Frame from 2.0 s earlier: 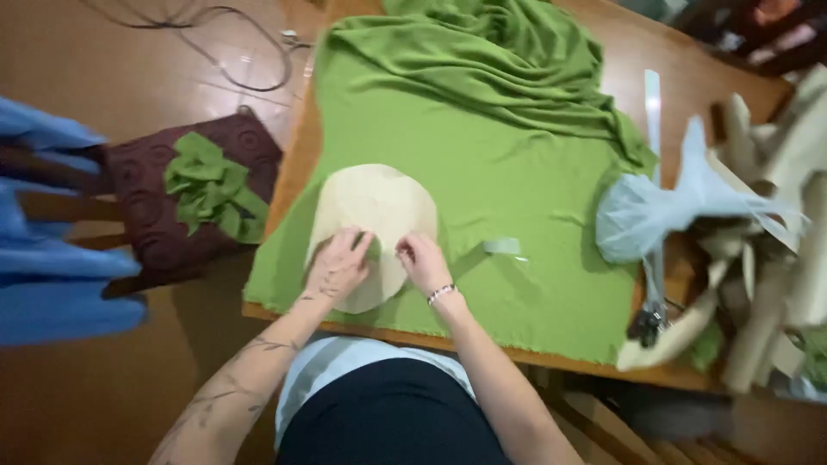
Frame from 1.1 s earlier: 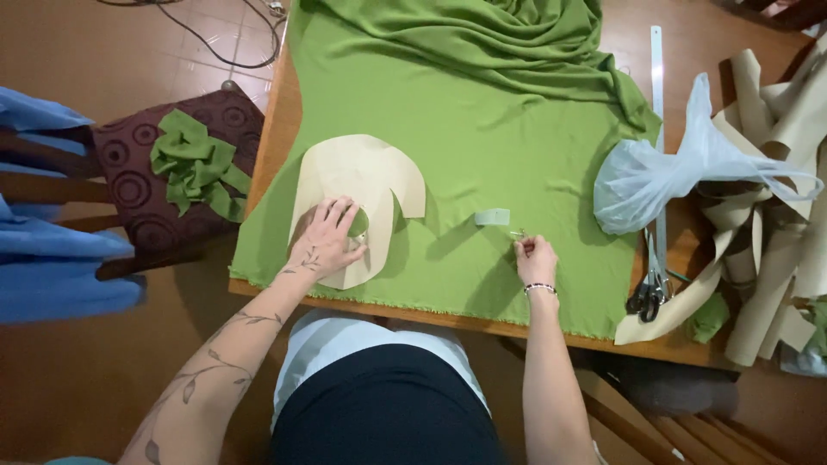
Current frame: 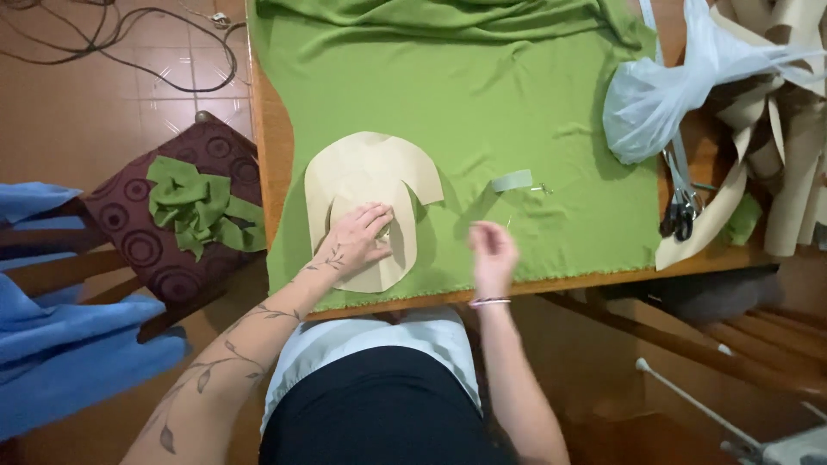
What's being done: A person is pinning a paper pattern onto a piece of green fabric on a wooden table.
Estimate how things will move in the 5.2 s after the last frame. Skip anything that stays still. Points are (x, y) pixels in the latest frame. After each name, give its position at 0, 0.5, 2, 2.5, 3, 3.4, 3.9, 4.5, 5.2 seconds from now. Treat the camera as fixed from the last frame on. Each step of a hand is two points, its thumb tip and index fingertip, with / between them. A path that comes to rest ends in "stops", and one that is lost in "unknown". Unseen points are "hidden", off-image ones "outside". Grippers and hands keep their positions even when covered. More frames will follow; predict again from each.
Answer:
small sewing pin: (474, 226) (394, 242) (392, 236) (389, 232) hidden hidden hidden hidden hidden
small sewing pin: (509, 222) (509, 222) (509, 222) (509, 222) (509, 222) (509, 222) (503, 226) (460, 230) (422, 236)
left hand: (396, 254)/(394, 219) (390, 248)/(391, 218) (381, 256)/(394, 221) (383, 258)/(393, 218) (397, 243)/(394, 211) (421, 235)/(412, 196) (429, 245)/(420, 198) (421, 239)/(417, 202) (416, 241)/(421, 220)
right hand: (473, 230)/(477, 223) (394, 242)/(399, 240) (391, 242)/(394, 238) (392, 236)/(403, 239) (412, 265)/(424, 266) (519, 230)/(526, 227) (501, 225)/(515, 218) (460, 233)/(463, 227) (420, 234)/(425, 236)

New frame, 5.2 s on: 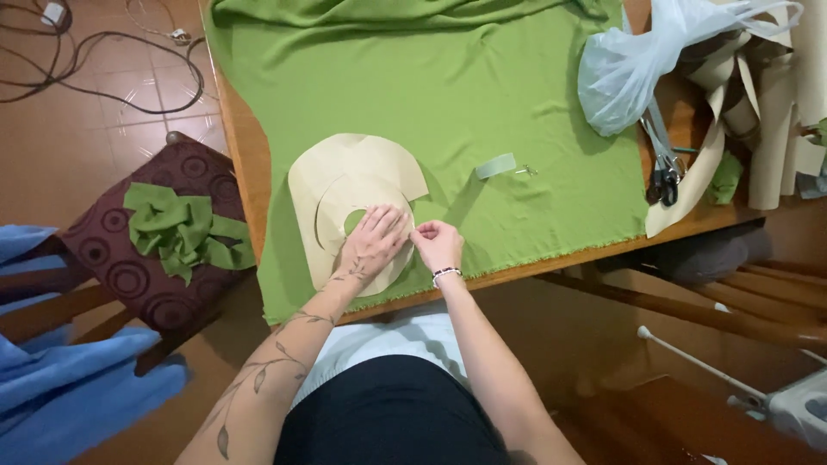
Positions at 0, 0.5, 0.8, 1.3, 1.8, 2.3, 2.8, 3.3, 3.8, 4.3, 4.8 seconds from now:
small sewing pin: hidden hidden hidden hidden hidden (526, 173) (534, 186) (428, 217) (424, 204) (417, 183) (396, 184)
left hand: (407, 238)/(409, 217) (403, 236)/(406, 218) (400, 233)/(403, 216) (402, 239)/(413, 216) (402, 241)/(414, 217) (390, 222)/(383, 196) (391, 225)/(379, 197) (419, 212)/(422, 211) (388, 227)/(389, 220) (399, 218)/(387, 194) (399, 219)/(385, 186)
right hand: (410, 231)/(415, 232) (411, 228)/(415, 227) (411, 227)/(412, 225) (437, 232)/(449, 231) (525, 178)/(535, 166) (530, 179)/(532, 173) (534, 189)/(537, 185) (433, 221)/(433, 216) (457, 219)/(461, 216) (416, 184)/(427, 174) (403, 186)/(403, 183)

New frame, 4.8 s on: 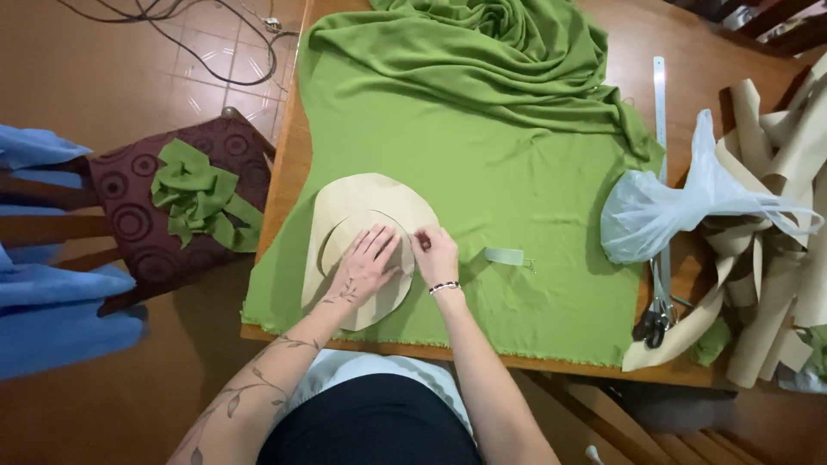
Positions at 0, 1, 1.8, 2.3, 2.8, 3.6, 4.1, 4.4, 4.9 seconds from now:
left hand: (400, 269)/(399, 235) (397, 269)/(394, 236) (397, 260)/(389, 229) (390, 268)/(390, 236) (396, 277)/(390, 238) (390, 261)/(374, 232) (394, 260)/(377, 226) stops
right hand: (414, 239)/(416, 237) (410, 244)/(409, 244) (402, 238)/(401, 236) (406, 239)/(414, 233) (429, 281)/(429, 274) (378, 220)/(379, 215) (378, 211)/(375, 209) stops

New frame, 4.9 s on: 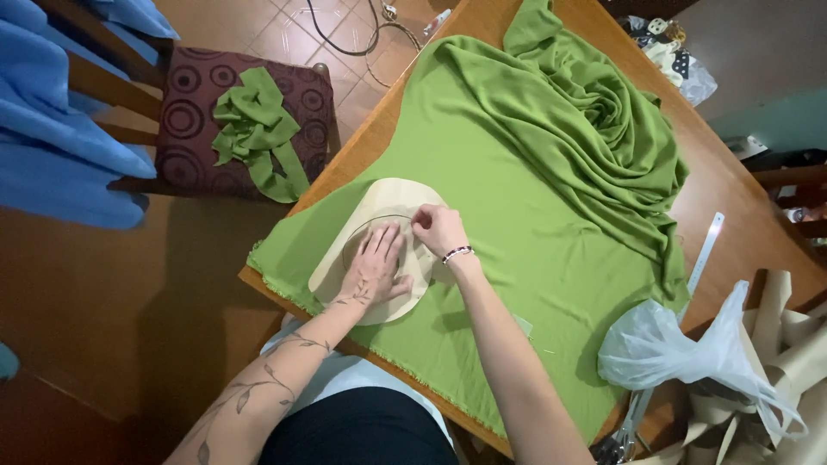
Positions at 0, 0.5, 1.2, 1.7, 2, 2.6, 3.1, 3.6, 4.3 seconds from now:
small sewing pin: hidden hidden hidden hidden hidden (523, 341) (471, 347) (376, 286) (368, 284)
left hand: (410, 280)/(405, 234) (407, 279)/(397, 225) (412, 286)/(408, 237) (413, 315)/(429, 275) (402, 301)/(410, 279) (352, 323)/(360, 318) (382, 347)/(382, 328) (373, 345)/(372, 324) (351, 302)/(355, 294)
right hand: (414, 226)/(412, 224) (412, 224)/(409, 221) (471, 286)/(474, 281) (531, 377)/(541, 372) (520, 350)/(531, 347) (518, 350)/(525, 343) (471, 353)/(471, 348) (392, 282)/(392, 281) (371, 284)/(370, 278)

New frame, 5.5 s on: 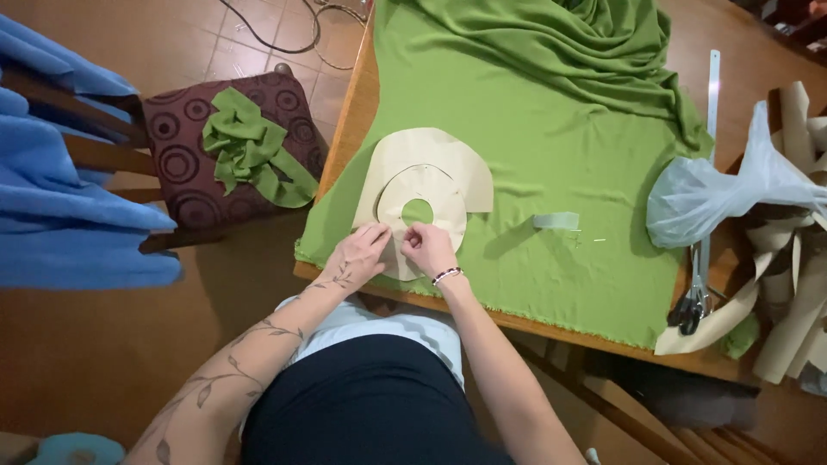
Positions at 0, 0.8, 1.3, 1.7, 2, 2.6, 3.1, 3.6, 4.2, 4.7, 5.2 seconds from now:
small sewing pin: hidden hidden hidden (568, 243) (570, 243) (487, 246) (384, 217) (378, 216) (377, 208) stops
left hand: (380, 264)/(388, 233) (385, 258)/(388, 231) (387, 254)/(391, 235) (386, 243)/(386, 237) (380, 227)/(389, 223) (384, 213)/(383, 208) (377, 219)/(381, 204) (371, 219)/(379, 201) (369, 218)/(379, 201) (370, 217)/(375, 203) (370, 217)/(382, 201)
right hand: (403, 245)/(404, 243) (399, 240)/(399, 238) (396, 239)/(409, 236) (562, 253)/(576, 251) (567, 248)/(581, 245) (487, 249)/(490, 245) (381, 221)/(383, 220) (377, 221)/(380, 221) (377, 215)/(378, 214) stops

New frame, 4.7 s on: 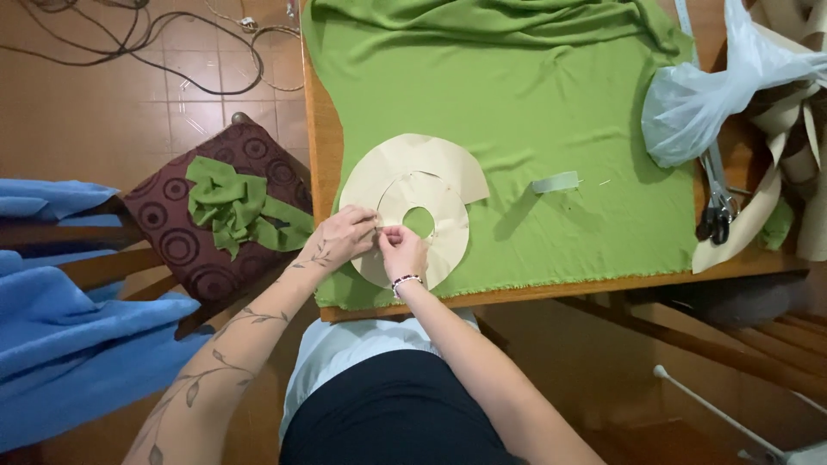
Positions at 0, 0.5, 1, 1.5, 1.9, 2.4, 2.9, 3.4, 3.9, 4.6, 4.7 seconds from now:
small sewing pin: (603, 182) (603, 182) hidden hidden hidden hidden (557, 206) (562, 215) (414, 218) (391, 212) (388, 204)
left hand: (375, 244)/(375, 228) (375, 242)/(381, 222) (375, 248)/(377, 226) (403, 256)/(404, 226) (412, 270)/(405, 231) (377, 220)/(389, 207) (366, 206)/(358, 205) (347, 238)/(361, 211) (359, 236)/(390, 193) (350, 223)/(389, 190) (349, 223)/(389, 189)
right hand: (378, 237)/(380, 234) (380, 241)/(380, 239) (381, 233)/(388, 234) (532, 231)/(539, 235) (566, 207)/(574, 205) (565, 215)/(571, 208) (558, 212)/(562, 213) (559, 219)/(562, 218) (399, 230)/(402, 229) (381, 222)/(384, 224) (379, 212)/(381, 215)

